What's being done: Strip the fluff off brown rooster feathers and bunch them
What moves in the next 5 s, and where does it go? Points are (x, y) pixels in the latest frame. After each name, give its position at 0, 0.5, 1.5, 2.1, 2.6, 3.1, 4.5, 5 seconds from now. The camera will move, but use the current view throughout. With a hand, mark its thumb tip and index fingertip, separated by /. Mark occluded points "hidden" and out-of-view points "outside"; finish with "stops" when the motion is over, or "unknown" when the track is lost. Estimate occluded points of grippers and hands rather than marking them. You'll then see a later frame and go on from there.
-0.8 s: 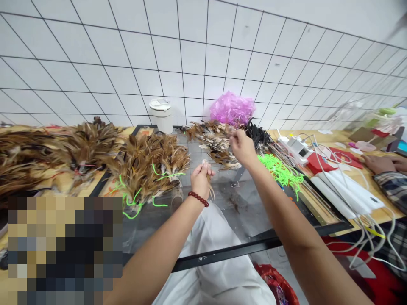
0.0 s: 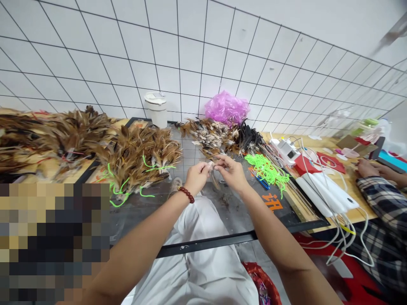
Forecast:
small bunch of brown feathers: (209, 170) (208, 169) (210, 170) (208, 177) (204, 174) (194, 171) stops
left hand: (212, 166)/(212, 172) (210, 164)/(209, 171) (214, 165)/(215, 173) (219, 170)/(217, 176) (210, 159)/(209, 165) (193, 156)/(194, 159) stops
right hand: (216, 167)/(214, 157) (213, 167)/(215, 158) (214, 165)/(214, 166) (216, 166)/(213, 168) (227, 155)/(223, 157) (233, 161)/(229, 155) (228, 164)/(228, 167) (226, 166)/(225, 163)

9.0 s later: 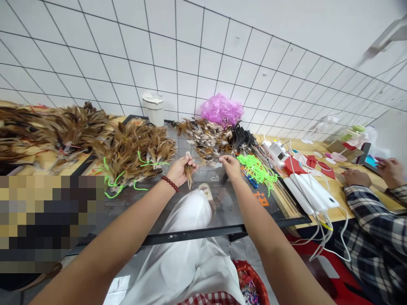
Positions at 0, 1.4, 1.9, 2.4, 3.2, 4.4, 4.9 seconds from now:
small bunch of brown feathers: (188, 169) (196, 171) (200, 174) (201, 173) (198, 172) (190, 169) (192, 169)
left hand: (190, 155)/(191, 158) (201, 159)/(200, 166) (206, 162)/(205, 168) (208, 165)/(206, 172) (206, 163)/(204, 169) (194, 155)/(194, 158) (197, 157)/(197, 159)
right hand: (220, 159)/(220, 160) (226, 151)/(226, 154) (206, 164)/(206, 163) (206, 165)/(206, 164) (207, 164)/(202, 156) (216, 163)/(215, 162) (214, 163)/(211, 163)

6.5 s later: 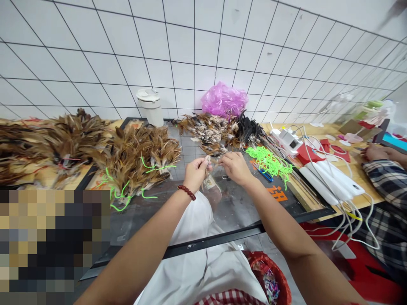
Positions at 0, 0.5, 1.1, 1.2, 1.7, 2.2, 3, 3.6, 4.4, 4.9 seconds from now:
left hand: (210, 160)/(212, 164) (216, 163)/(214, 168) (217, 164)/(216, 168) (218, 164)/(217, 168) (218, 164)/(217, 168) (222, 165)/(219, 173) (208, 157)/(208, 161) (213, 164)/(214, 171) (210, 157)/(209, 163) (213, 160)/(212, 164)
right hand: (221, 164)/(218, 164) (220, 162)/(215, 163) (219, 157)/(213, 156) (219, 157)/(214, 155) (219, 159)/(218, 156) (217, 161)/(217, 164) (227, 162)/(225, 164) (217, 163)/(216, 165) (227, 170)/(224, 170) (227, 166)/(225, 167)

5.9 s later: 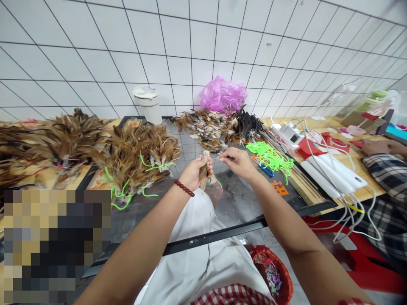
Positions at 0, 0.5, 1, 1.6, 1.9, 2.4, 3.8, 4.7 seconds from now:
small bunch of brown feathers: (204, 169) (211, 168) (211, 167) (216, 163) (209, 166) (207, 164) (213, 165) (213, 165)
left hand: (211, 157)/(209, 160) (215, 166)/(215, 172) (218, 162)/(216, 167) (222, 168)/(219, 177) (215, 156)/(216, 162) (210, 154)/(211, 156) (218, 164)/(219, 166) (214, 162)/(215, 166)
right hand: (222, 158)/(221, 161) (220, 163)/(219, 165) (218, 162)/(220, 166) (217, 160)/(219, 164) (218, 157)/(214, 154) (215, 159)/(215, 160) (217, 159)/(219, 162) (215, 165)/(214, 158)

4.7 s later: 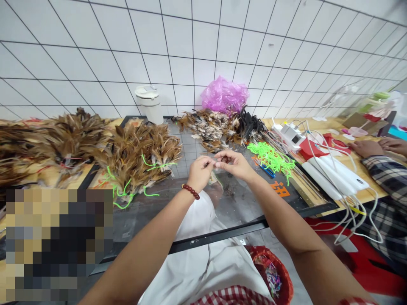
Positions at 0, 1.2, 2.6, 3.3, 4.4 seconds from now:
small bunch of brown feathers: (214, 165) (215, 162) (208, 159) (210, 162) (206, 164)
left hand: (215, 163)/(216, 167) (213, 165)/(216, 160) (212, 156)/(213, 166) (213, 158)/(214, 168) (208, 156)/(211, 164)
right hand: (216, 165)/(215, 158) (215, 160)/(217, 163) (283, 189)/(282, 197) (266, 158)/(262, 160) (217, 141)/(220, 146)

